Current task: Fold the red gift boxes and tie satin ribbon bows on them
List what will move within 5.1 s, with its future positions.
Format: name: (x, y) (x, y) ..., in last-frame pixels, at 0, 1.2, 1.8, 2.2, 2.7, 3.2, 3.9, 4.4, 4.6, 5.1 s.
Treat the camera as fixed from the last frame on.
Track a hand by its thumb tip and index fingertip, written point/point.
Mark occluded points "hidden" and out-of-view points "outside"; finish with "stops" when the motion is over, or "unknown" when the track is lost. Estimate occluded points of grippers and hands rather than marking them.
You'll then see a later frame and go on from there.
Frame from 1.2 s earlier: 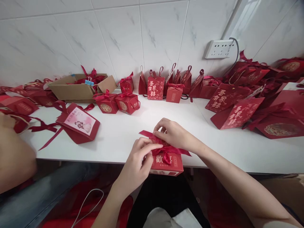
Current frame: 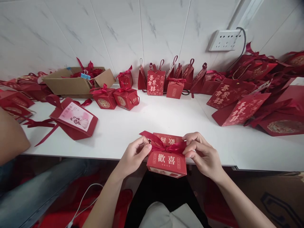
red gift box with gold characters and ribbon bow: (167, 155) (177, 147) (174, 142) (173, 143) (173, 144) (172, 144) stops
left hand: (150, 145)/(143, 154) (159, 140)/(157, 145) (167, 146)/(162, 156) (167, 165)/(161, 178) (156, 129)/(158, 124) (162, 128)/(154, 138) (155, 130)/(149, 143) (154, 133)/(149, 145) (154, 133)/(149, 144) (171, 132)/(177, 138)
right hand: (185, 153)/(184, 158) (174, 159)/(183, 125) (168, 153)/(182, 122) (170, 153)/(182, 122) (198, 127)/(195, 137) (182, 128)/(198, 142) (184, 129)/(187, 140) (186, 128)/(188, 139) (188, 128)/(187, 138) (194, 137)/(196, 152)

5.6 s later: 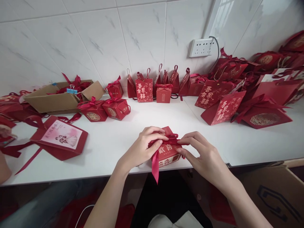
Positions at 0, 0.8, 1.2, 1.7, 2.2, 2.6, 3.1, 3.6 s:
left hand: (161, 140)/(169, 141) (161, 139)/(169, 140) (162, 140)/(169, 139) (150, 135)/(148, 137) (147, 143)/(145, 154) (147, 144)/(145, 157) (146, 143)/(147, 154) (158, 149)/(158, 153)
right hand: (179, 148)/(177, 143) (181, 146)/(191, 161) (181, 156)/(190, 173) (176, 127)/(185, 142) (169, 133)/(179, 145) (176, 134)/(182, 147) (195, 139)/(184, 136) (177, 165)/(181, 127)

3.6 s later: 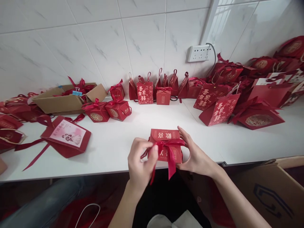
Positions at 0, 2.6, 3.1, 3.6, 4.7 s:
red gift box with gold characters and ribbon bow: (166, 146) outside hidden hidden hidden
red gift box with gold emblem and cord handle: (118, 110) (118, 110) (118, 110) (118, 110) (158, 130)
right hand: (175, 162)/(179, 126) outside unknown

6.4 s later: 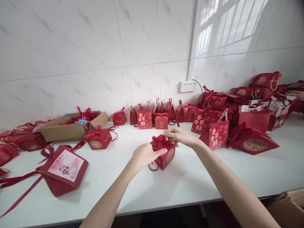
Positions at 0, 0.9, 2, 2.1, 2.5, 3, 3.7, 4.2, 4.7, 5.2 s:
red gift box with gold emblem and cord handle: (163, 153) (152, 160) (157, 163) (158, 164) (157, 165) (155, 167) (165, 180) (166, 181) (166, 183) (165, 180)
left hand: (164, 150)/(156, 158) (137, 116)/(134, 128) (156, 153)/(158, 152) (156, 153)/(158, 154) (154, 150)/(154, 154) (150, 151)/(150, 155) (154, 158)/(155, 161) (152, 143)/(149, 150) (141, 120)/(144, 123) (143, 106)/(145, 107)
right hand: (161, 134)/(168, 141) (182, 114)/(187, 121) (162, 148)/(156, 151) (161, 148)/(156, 153) (158, 154)/(159, 157) (158, 151)/(158, 152) (167, 149)/(166, 149) (171, 137)/(168, 138) (178, 118)/(177, 134) (159, 118)/(160, 125)

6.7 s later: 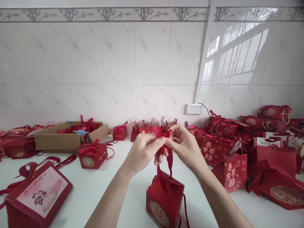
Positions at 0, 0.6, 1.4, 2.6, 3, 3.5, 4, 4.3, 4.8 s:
red gift box with gold emblem and cord handle: (165, 200) (162, 205) (159, 201) (161, 197) (160, 199) (159, 200) (160, 205) (160, 204) (160, 202)
left hand: (166, 138)/(168, 151) (164, 135)/(166, 145) (162, 145)/(160, 156) (119, 185)/(119, 182) (147, 188)/(144, 198) (138, 189)/(130, 198) (149, 193)/(143, 198) (152, 191)/(143, 196) (143, 175)/(144, 179)
right hand: (161, 140)/(169, 137) (171, 144)/(166, 152) (168, 143)/(173, 149) (194, 173)/(194, 175) (169, 183)/(172, 195) (180, 186)/(186, 194) (163, 182)/(163, 187) (156, 176)/(152, 178) (157, 177)/(157, 172)

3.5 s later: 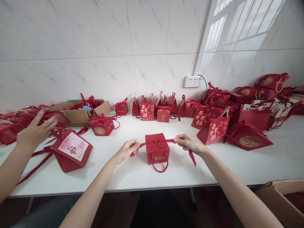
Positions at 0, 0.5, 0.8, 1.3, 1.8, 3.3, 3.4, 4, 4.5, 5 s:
left hand: (142, 142)/(136, 149) (149, 142)/(146, 146) (151, 140)/(145, 144) (144, 132)/(145, 135) (150, 131)/(146, 134) (156, 134)/(154, 139) (156, 134)/(155, 140) (157, 135)/(158, 139) (153, 135)/(154, 141) (148, 143)/(146, 146)
right hand: (172, 138)/(177, 144) (160, 133)/(160, 138) (155, 133)/(152, 135) (155, 134)/(155, 131) (155, 134)/(154, 132) (157, 135)/(158, 137) (157, 134)/(158, 136) (162, 140)/(159, 142) (161, 139)/(160, 142) (168, 138)/(168, 142)

